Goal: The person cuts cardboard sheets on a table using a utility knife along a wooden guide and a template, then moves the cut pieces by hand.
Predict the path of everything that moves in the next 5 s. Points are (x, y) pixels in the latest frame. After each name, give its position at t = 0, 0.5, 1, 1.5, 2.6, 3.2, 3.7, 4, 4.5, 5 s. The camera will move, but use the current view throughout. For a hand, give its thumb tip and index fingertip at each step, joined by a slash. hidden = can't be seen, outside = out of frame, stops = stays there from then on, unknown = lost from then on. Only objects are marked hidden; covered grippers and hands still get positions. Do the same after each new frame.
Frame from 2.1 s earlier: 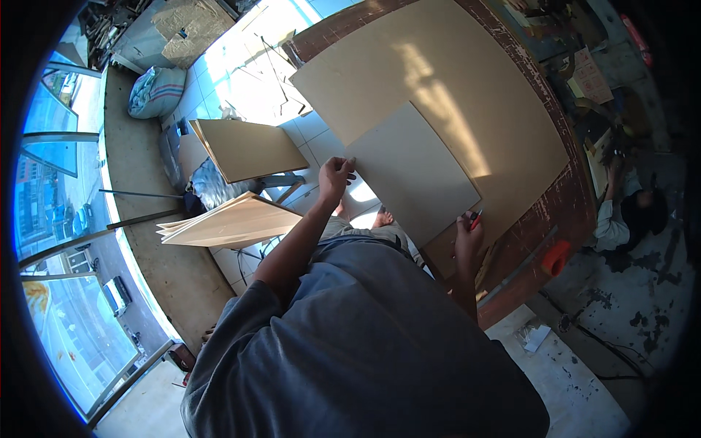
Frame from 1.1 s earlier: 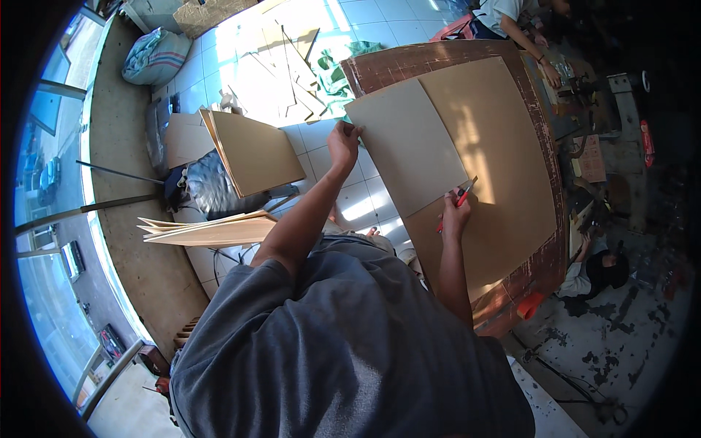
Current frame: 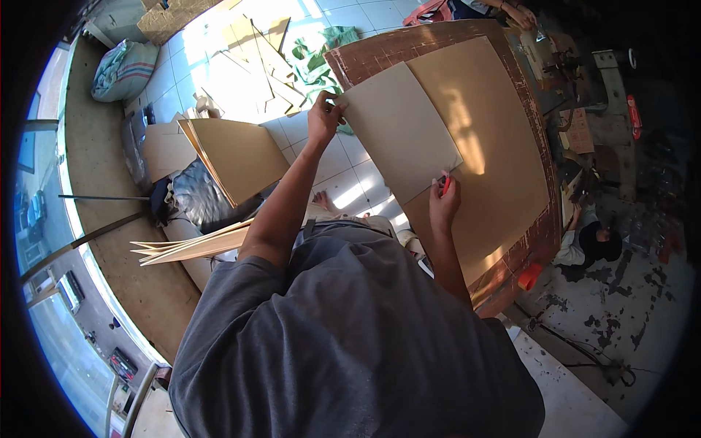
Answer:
red utility knife: (446, 186) (407, 209) (407, 207) (406, 205) stops
left hand: (344, 104)/(337, 99) (341, 101)/(338, 100) (340, 100)/(337, 99) (342, 102)/(329, 97) (348, 109)/(328, 100) (347, 114)/(326, 101) (354, 121)/(334, 107) (356, 121)/(335, 106) (365, 137)/(346, 121) (376, 151)/(371, 164)
right hand: (435, 181)/(444, 175) (397, 208)/(410, 192) (399, 203)/(409, 191) stops

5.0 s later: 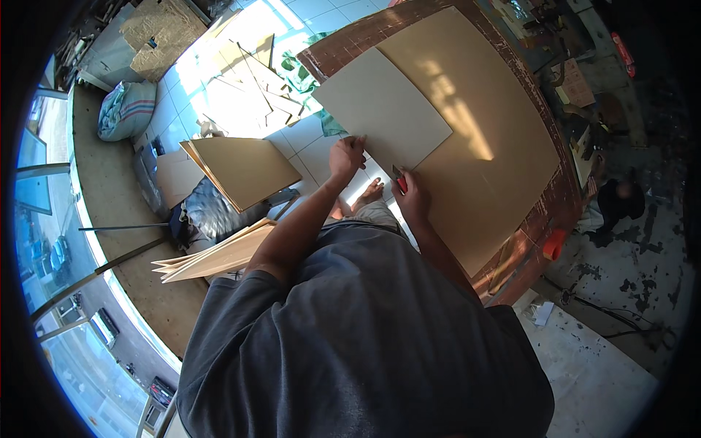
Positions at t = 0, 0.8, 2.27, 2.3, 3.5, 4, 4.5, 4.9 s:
red utility knife: (401, 182) (404, 182) (415, 175) (420, 168) (377, 57) (409, 85) (449, 132) (459, 142)
left hand: (363, 136)/(363, 150) (342, 112)/(312, 98) (385, 116)/(366, 69) (386, 117)/(367, 69) (392, 119)/(373, 71) stops
right hand: (393, 181)/(402, 169) (396, 182)/(404, 169) (403, 173)/(410, 167) (408, 165)/(414, 161) (375, 59)/(383, 64) (409, 90)/(411, 93) (448, 135)/(460, 140) (457, 145)/(468, 151)

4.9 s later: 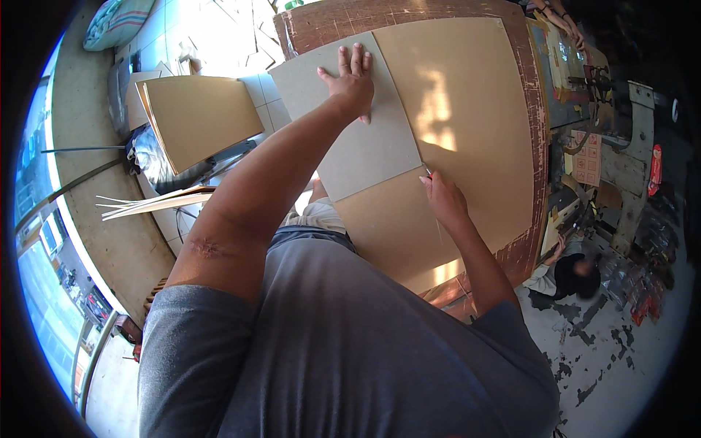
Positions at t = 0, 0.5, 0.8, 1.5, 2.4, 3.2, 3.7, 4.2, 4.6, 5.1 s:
red utility knife: (428, 173) (398, 60) (377, 38) (398, 83) (380, 39) (400, 96) (427, 154) (377, 39) (372, 37) (419, 149)
right hand: (424, 177)/(435, 186) (394, 64)/(403, 72) (371, 39)/(382, 51) (393, 87)/(403, 99) (379, 43)/(388, 50) (396, 101)/(406, 109) (423, 148)/(433, 158) (372, 39)/(383, 49) (371, 42)/(381, 47) (415, 154)/(425, 160)

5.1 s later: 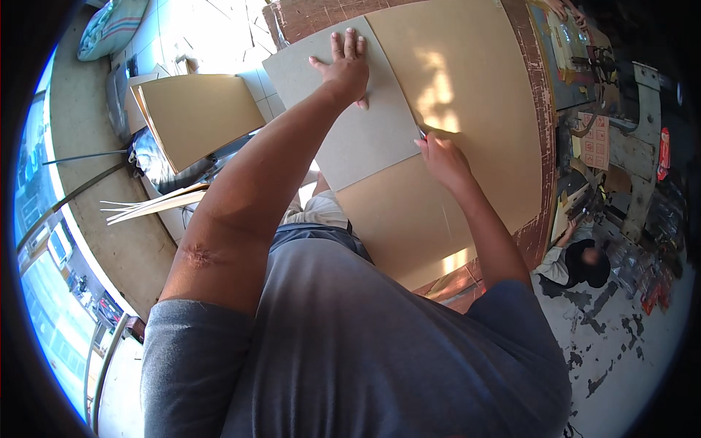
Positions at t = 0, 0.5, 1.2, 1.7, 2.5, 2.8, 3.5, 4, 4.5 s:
grey rectangular template board: (345, 103) (345, 103) (345, 103) (345, 103) (345, 103) (346, 101) (403, 119) (490, 134) (490, 134)
red utility knife: (423, 135) (453, 145) (435, 185) (435, 185) (425, 175) (423, 144) (460, 193) (487, 242) (436, 291)
large brown cardboard sheet: (427, 126) (427, 126) (427, 126) (427, 126) (427, 126) (427, 126) (427, 126) (427, 126) (440, 140)
left hand: (360, 104)/(361, 39) (363, 106)/(364, 39) (361, 53)/(348, 18) (343, 25)/(336, 18) (299, 62)/(289, 36) (295, 115)/(278, 95) (301, 147)/(307, 136) (320, 170)/(323, 167) (334, 173)/(334, 176)
right hand: (419, 140)/(430, 145) (444, 151)/(448, 165) (426, 183)/(422, 190) (428, 184)/(422, 189) (418, 173)/(420, 174) (408, 143)/(424, 142) (457, 178)/(455, 184) (487, 233)/(485, 230) (435, 281)/(436, 285)

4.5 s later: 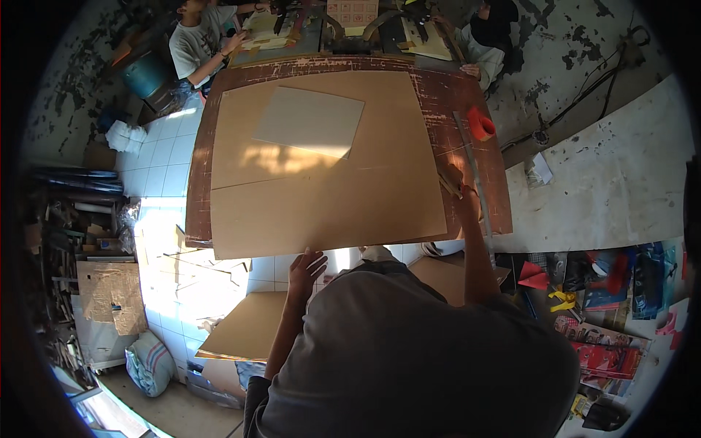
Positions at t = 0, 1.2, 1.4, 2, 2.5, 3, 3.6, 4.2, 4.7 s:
red utility knife: (464, 191) (472, 180) (497, 180) (579, 196) (555, 187) (405, 177) (371, 201) (388, 219) (391, 219)
large brown cardboard sheet: (326, 159) (316, 164) (312, 164) (299, 177) (297, 179) (299, 178) (304, 181) stops
long wooden straightedge guide: (450, 181) (441, 172) (451, 160) (501, 161) (443, 132) (307, 190) (292, 200) stops
left hand: (306, 250)/(315, 251) (286, 254)/(282, 258) (278, 255)/(275, 260) (253, 258)/(251, 260) (263, 260)/(262, 261) (267, 262)/(258, 269) (291, 202)/(258, 202) (292, 205)/(267, 198) (291, 204)/(264, 199)
right hand: (453, 190)/(459, 190) (462, 181)/(470, 185) (489, 178)/(497, 187) (570, 193)/(576, 201) (541, 187)/(547, 197) (395, 184)/(407, 186) (366, 208)/(376, 202) (387, 223)/(376, 204) (389, 222)/(377, 203)

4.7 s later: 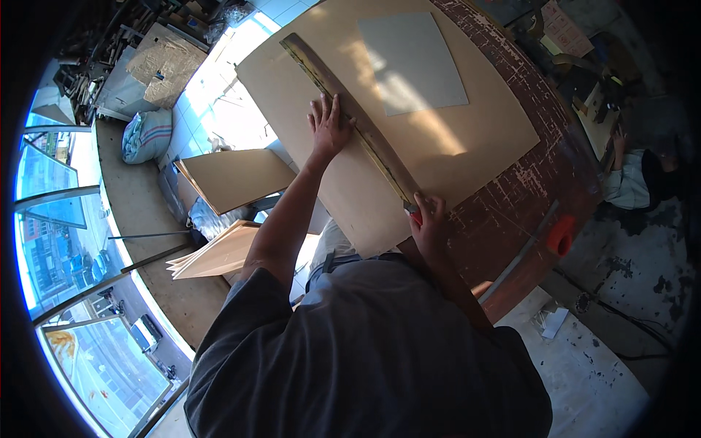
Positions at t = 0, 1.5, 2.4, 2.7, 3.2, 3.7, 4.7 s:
red utility knife: (415, 217) (416, 214) (360, 90) (356, 88) (356, 90) (381, 121) (353, 83)
left hand: (355, 119)/(336, 94) (354, 114)/(319, 77) (365, 130)/(330, 83) stops
right hand: (411, 217)/(419, 193) (411, 216)/(418, 194) (367, 96)/(372, 96) (364, 96)/(363, 95) (362, 105)/(364, 94) (391, 131)/(389, 126) (360, 87)/(364, 85)

